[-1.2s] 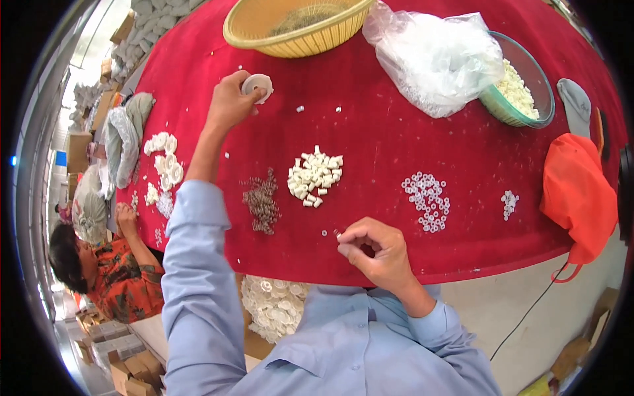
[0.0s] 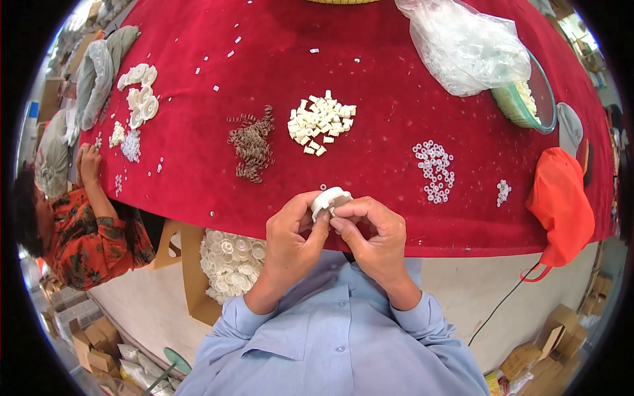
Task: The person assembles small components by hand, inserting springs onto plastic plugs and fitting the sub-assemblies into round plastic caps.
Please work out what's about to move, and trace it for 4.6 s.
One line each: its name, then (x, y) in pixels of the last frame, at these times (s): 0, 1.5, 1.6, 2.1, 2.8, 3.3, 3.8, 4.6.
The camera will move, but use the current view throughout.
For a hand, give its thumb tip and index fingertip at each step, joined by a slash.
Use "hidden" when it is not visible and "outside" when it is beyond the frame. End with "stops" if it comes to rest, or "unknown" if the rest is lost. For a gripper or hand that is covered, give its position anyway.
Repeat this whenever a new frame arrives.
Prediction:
round white plastic cap: (330, 202) (339, 220) (337, 216) (331, 203) (330, 201) (329, 201) (334, 206) (342, 215)
left hand: (328, 213)/(327, 195) (332, 235)/(335, 212) (330, 230)/(333, 207) (329, 219)/(329, 196) (327, 217)/(328, 194) (326, 217)/(325, 194) (330, 219)/(328, 196) (337, 229)/(337, 205)
right hand: (335, 218)/(339, 211) (338, 226)/(335, 206) (336, 220)/(338, 192) (332, 211)/(341, 201) (343, 208)/(339, 193) (341, 213)/(345, 204) (343, 218)/(346, 208) (342, 214)/(347, 199)

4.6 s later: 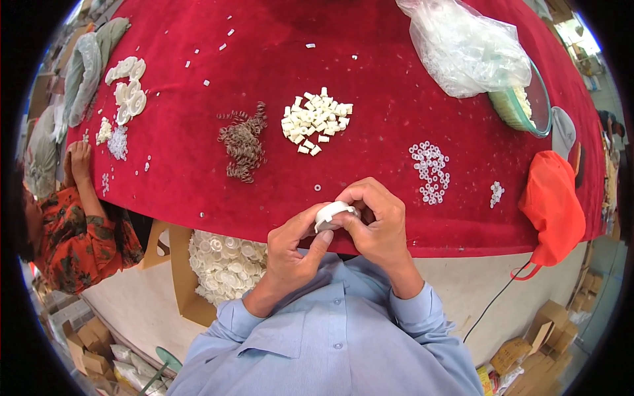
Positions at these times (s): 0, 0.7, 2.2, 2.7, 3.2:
round white plastic cap: (336, 216) (298, 221) (308, 250) (297, 274) (300, 275)
small translucent washer ring: (317, 187) (317, 187) (308, 224) (295, 256) (295, 254)
left hand: (330, 230)/(331, 206) (300, 226)/(293, 207) (302, 246)/(301, 232) (306, 267)/(291, 258) (307, 265)/(295, 257)
right hand: (335, 215)/(341, 200) (313, 228)/(313, 212) (319, 220)/(319, 215) (312, 255)/(302, 249) (309, 253)/(298, 247)

